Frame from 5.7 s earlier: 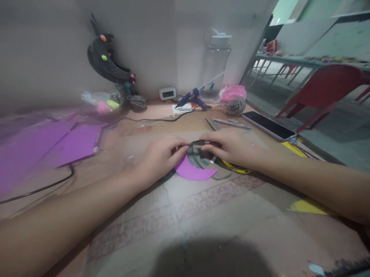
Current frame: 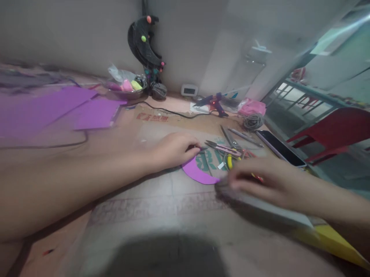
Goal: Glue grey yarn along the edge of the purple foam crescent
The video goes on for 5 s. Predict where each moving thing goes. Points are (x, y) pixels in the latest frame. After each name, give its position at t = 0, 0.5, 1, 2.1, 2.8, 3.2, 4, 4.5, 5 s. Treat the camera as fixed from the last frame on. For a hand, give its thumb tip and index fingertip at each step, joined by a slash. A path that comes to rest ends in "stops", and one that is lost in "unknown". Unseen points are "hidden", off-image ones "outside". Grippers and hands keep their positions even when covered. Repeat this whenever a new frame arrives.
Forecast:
purple foam crescent: (195, 174) (191, 174) (191, 174) (191, 174) (191, 174) (192, 175) (191, 175) (195, 173) (205, 170)
grey yarn strand: hidden (232, 187) (232, 187) (232, 187) (232, 187) (232, 187) (232, 187) (234, 188) (246, 176)

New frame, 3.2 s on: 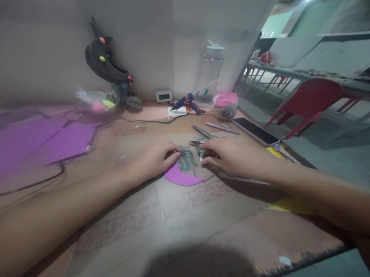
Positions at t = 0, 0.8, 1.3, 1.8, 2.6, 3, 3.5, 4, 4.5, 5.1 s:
purple foam crescent: (177, 177) (177, 177) (179, 175) (187, 169) (198, 159) (194, 165) (185, 152) (189, 155) (190, 166) (191, 173)
small pink thread snips: (198, 144) (198, 144) (197, 142) (197, 143) (191, 144) (192, 140) (192, 136) (193, 132) (197, 136) (192, 141)
grey yarn strand: (209, 179) (209, 179) (211, 179) (217, 166) (211, 167) (208, 168) (205, 162) (198, 144) (200, 155) (195, 158)
left hand: (180, 154)/(181, 156) (180, 154)/(181, 156) (181, 149)/(179, 155) (182, 148)/(179, 150) (181, 146)/(180, 147) (174, 149)/(177, 146) (168, 130)/(170, 138) (171, 134)/(169, 146) (177, 140)/(171, 153) (179, 143)/(173, 156)
right hand: (204, 159)/(201, 153) (232, 203)/(229, 217) (204, 144)/(198, 141) (200, 145)/(197, 143) (199, 147)/(190, 140) (187, 151)/(181, 145) (186, 142)/(183, 140) (191, 123)/(189, 133) (201, 140)/(199, 138) (192, 147)/(185, 137)

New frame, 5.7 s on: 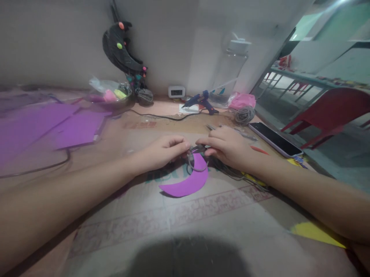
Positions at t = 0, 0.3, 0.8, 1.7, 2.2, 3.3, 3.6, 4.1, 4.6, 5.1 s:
small pink thread snips: (202, 148) (202, 150) (202, 150) (201, 151) (200, 150) (203, 149) (204, 148) (203, 149) (202, 150) (213, 144)
grey yarn strand: (205, 169) (205, 173) (205, 175) (206, 173) (203, 174) (207, 179) (208, 179) (205, 180) (204, 183) (207, 176)

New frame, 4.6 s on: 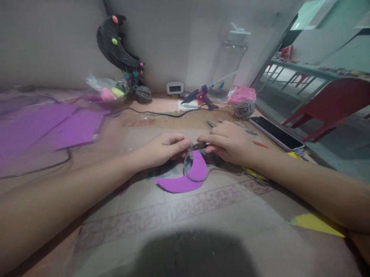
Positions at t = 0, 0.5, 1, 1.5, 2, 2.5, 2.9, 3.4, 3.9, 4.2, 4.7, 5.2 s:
purple foam crescent: (194, 180) (199, 175) (199, 161) (197, 167) (197, 166) (197, 164) (196, 168) (198, 171) (198, 173) (199, 173) (197, 173) (194, 167)
small pink thread snips: (202, 145) (212, 139) (213, 137) (212, 144) (213, 143) (213, 142) (210, 144) (199, 139) (202, 144) stops
blue hot glue gun: (198, 95) (198, 95) (198, 95) (198, 95) (198, 95) (198, 95) (198, 95) (198, 95) (198, 95) (198, 96) (218, 92) (227, 132)
grey yarn strand: (205, 178) (207, 171) (209, 162) (208, 164) (210, 163) (210, 162) (209, 165) (211, 171) (210, 172) (210, 173) (210, 174) (208, 166)
left hand: (194, 142)/(184, 155) (192, 138)/(182, 152) (196, 144)/(188, 142) (192, 146)/(188, 142) (190, 141)/(187, 145) (177, 130)/(178, 134) (187, 135)/(182, 145) (188, 139)/(182, 150) (189, 140)/(182, 151) (190, 141)/(183, 152) (191, 140)/(184, 152) (186, 135)/(180, 146)
right hand: (204, 152)/(199, 142) (200, 150)/(203, 141) (198, 142)/(210, 151) (197, 149)/(205, 156) (198, 147)/(208, 154) (198, 146)/(206, 154) (196, 147)/(202, 154) (201, 140)/(194, 130) (213, 111)/(212, 95) (200, 106)/(204, 99) (213, 105)/(216, 110) (217, 143)/(219, 148)

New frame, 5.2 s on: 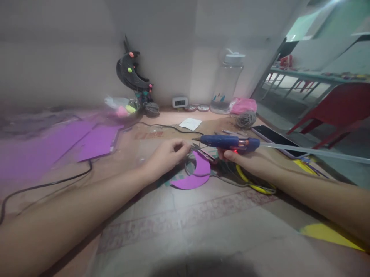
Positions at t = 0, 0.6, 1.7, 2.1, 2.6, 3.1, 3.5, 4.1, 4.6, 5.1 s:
blue hot glue gun: (228, 143) (229, 147) (227, 150) (227, 150) (227, 150) (228, 149) (228, 149) (227, 148) (223, 121) (199, 107)
right hand: (220, 153)/(223, 158) (220, 153)/(218, 154) (219, 155)/(223, 154) (217, 156)/(224, 157) (217, 157)/(225, 158) (218, 156)/(223, 156) (218, 155)/(223, 156) (219, 153)/(221, 154) (219, 127)/(216, 135) (199, 112)/(198, 114)

